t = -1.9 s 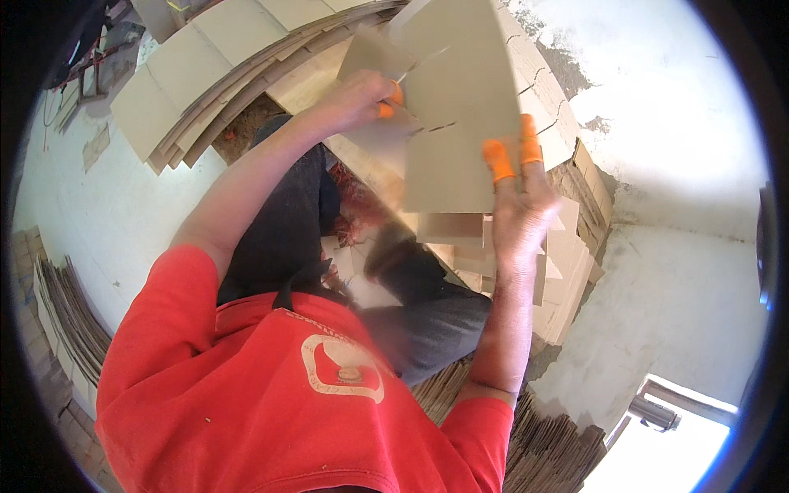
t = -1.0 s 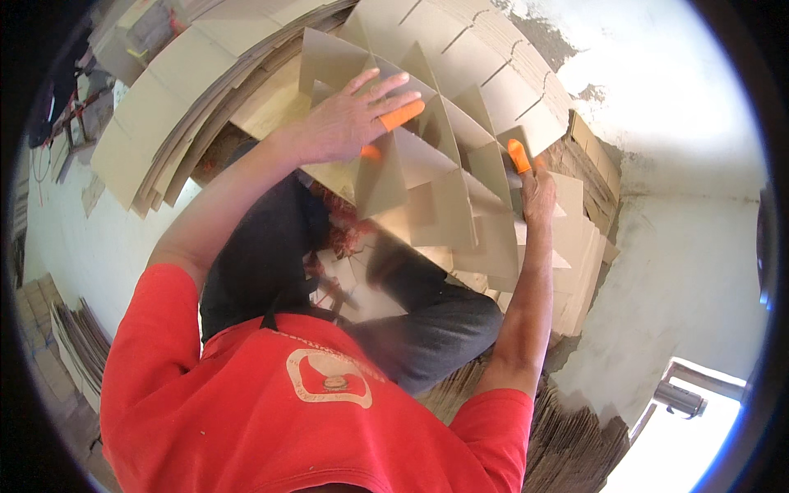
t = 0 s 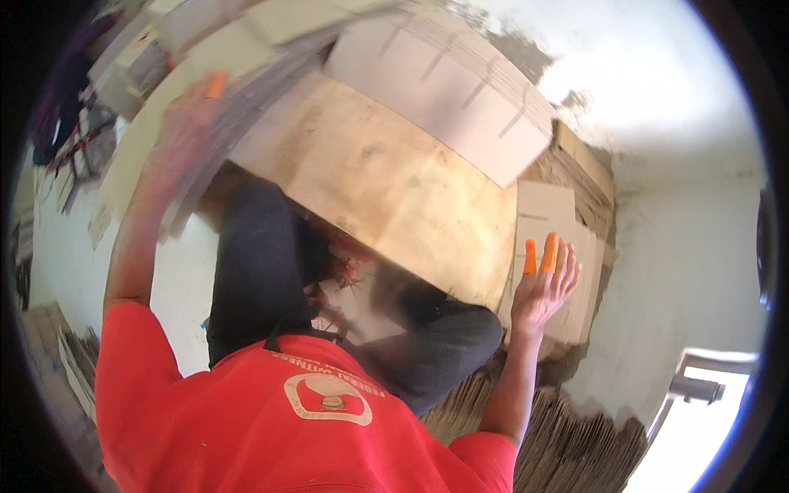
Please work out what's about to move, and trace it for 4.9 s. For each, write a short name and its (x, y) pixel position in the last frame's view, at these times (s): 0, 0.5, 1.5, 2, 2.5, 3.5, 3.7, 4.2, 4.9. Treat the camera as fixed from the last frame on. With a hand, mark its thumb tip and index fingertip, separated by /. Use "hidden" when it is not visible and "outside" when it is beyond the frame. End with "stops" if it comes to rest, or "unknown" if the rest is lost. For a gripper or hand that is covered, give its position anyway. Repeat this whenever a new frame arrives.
assembled cardboard divider grid: (228, 68) (195, 92) (184, 96) stops
short two-slot cardboard sheet: (545, 232) (541, 240) (592, 181) (581, 154) (562, 142) (550, 163) (547, 158) (557, 158) (540, 177)
long slotted cardboard strip: (438, 99) (438, 99) (438, 99) (435, 103) (415, 92) (422, 161) (420, 173) (429, 194) (407, 205)
long slotted cardboard strip: hidden hidden hidden hidden (472, 82) (472, 82) (472, 82) (462, 99) (464, 106)
left hand: (202, 109)/(215, 78) (186, 127)/(193, 104) (457, 105)/(469, 85) (477, 86)/(488, 81) (477, 120)/(478, 120) (500, 161)/(504, 138) (481, 102)/(497, 85) (483, 97)/(491, 94) (486, 124)/(488, 122)
right hand: (533, 251)/(555, 239) (546, 279)/(578, 286) (593, 234)/(599, 234) (571, 205)/(590, 205) (549, 202)/(580, 186) (523, 217)/(552, 199) (520, 219)/(550, 203) (524, 221)/(558, 206) (522, 244)/(549, 209)

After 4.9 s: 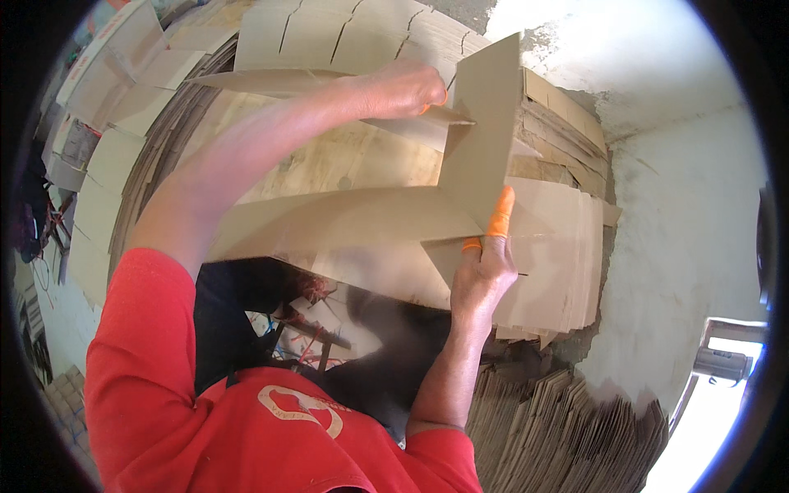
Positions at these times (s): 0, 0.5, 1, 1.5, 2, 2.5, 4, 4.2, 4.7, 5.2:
short two-slot cardboard sheet: (478, 154) (457, 210) (463, 229) (464, 236) (451, 228) (456, 316) (463, 311) (459, 303) (456, 215) (466, 225)
long slotted cardboard strip: (333, 219) (343, 214) (351, 222) (353, 222) (317, 226) (309, 231) (305, 214) (305, 211) (305, 222) (345, 230)
long slotted cardboard strip: (327, 91) (338, 180) (361, 184) (351, 196) (294, 199) (273, 192) (286, 179) (287, 180) (283, 203) (337, 182)
short two-slot cardboard sheet: (536, 253) (536, 253) (524, 248) (585, 228) (575, 181) (476, 189) (418, 205) (410, 195) (385, 214) (388, 219)
short two-slot cardboard sheet: hidden hidden hidden (512, 316) (512, 316) (512, 316) (512, 316) (512, 316) (512, 316) (523, 255)
left hand: (412, 96)/(411, 93) (401, 152)/(395, 136) (303, 197)/(306, 161) (306, 200)/(313, 166) (330, 211)/(333, 198) (331, 217)/(334, 205) (326, 130)/(326, 124) (329, 129)/(326, 124) (342, 150)/(349, 123) (263, 201)/(263, 165)
right hand: (482, 243)/(509, 193) (479, 252)/(485, 221) (544, 284)/(576, 290) (598, 283)/(609, 284) (618, 278)/(658, 240) (554, 266)/(585, 214) (474, 259)/(484, 204) (454, 247)/(464, 196) (419, 266)/(413, 224) (546, 291)/(579, 285)

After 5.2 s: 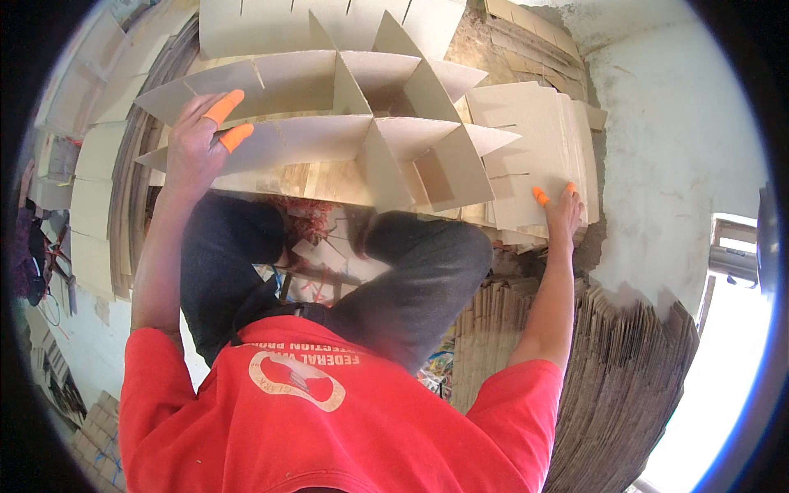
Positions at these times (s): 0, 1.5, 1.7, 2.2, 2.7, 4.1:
short two-slot cardboard sheet: (441, 111) (440, 187) (436, 185) (428, 186) (416, 100) (439, 106)
long slotted cardboard strip: (327, 138) (275, 149) (274, 148) (274, 148) (293, 142) (320, 132)
long slotted cardboard strip: (308, 81) (234, 85) (232, 84) (230, 85) (259, 77) (299, 77)
short two-slot cardboard sheet: (365, 117) (383, 194) (382, 193) (386, 194) (350, 93) (373, 111)
short two-slot cardboard sheet: (512, 154) (216, 99) (210, 93) (184, 123) (220, 148) hidden
short two-slot cardboard sheet: hidden hidden hidden (453, 176) (453, 176) (615, 77)
left hand: (245, 127)/(240, 92) (267, 129)/(265, 120) (266, 129)/(266, 119) (265, 126)/(267, 118) (272, 123)/(276, 116) (207, 137)/(196, 107)
right hand: (544, 191)/(576, 183) (381, 84)/(377, 8) (381, 88)/(373, 9) (344, 100)/(332, 41) (317, 146)/(306, 109) (635, 153)/(631, 160)

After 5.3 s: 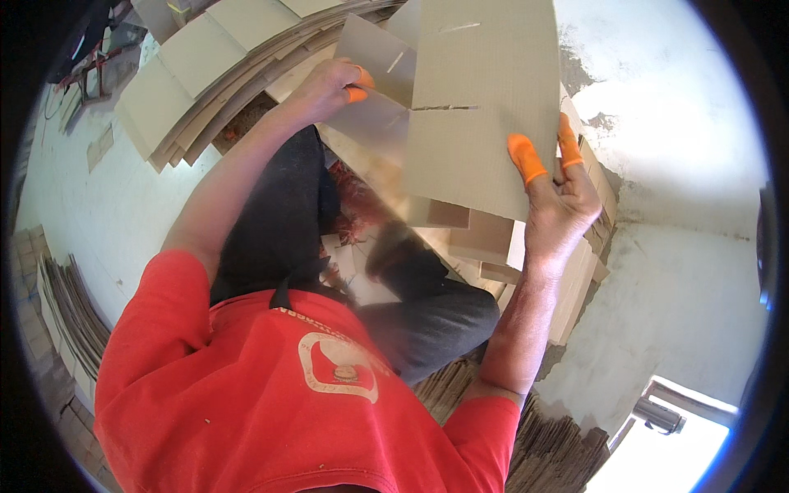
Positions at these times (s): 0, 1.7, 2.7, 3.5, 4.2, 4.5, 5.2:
short two-slot cardboard sheet: (491, 244) (509, 202) hidden hidden hidden hidden hidden
long slotted cardboard strip: (388, 131) (442, 153) (394, 12) (393, 6) stops
long slotted cardboard strip: (388, 59) (464, 103) hidden hidden hidden hidden hidden
short two-slot cardboard sheet: (439, 213) (477, 167) hidden hidden hidden hidden hidden
short two-slot cardboard sheet: (483, 99) (458, 115) hidden hidden hidden hidden hidden
short two-slot cardboard sheet: (561, 277) (541, 198) (637, 249) (593, 179) (585, 173) (578, 171) (577, 166)
long slotted cardboard strip: (495, 82) (495, 82) (495, 82) (500, 81) (502, 86) (504, 103) (505, 160)
left hand: (363, 95)/(368, 86) (416, 101)/(477, 72) (346, 32)/(363, 17) (514, 94)/(530, 86) (521, 113)/(524, 113) (527, 143)/(528, 142) (522, 100)/(537, 90)
right hand: (521, 154)/(556, 127) (555, 220)/(574, 220) (619, 282)/(624, 275) (583, 213)/(610, 214) (576, 207)/(606, 203) (572, 205)/(597, 196) (554, 209)/(588, 196)

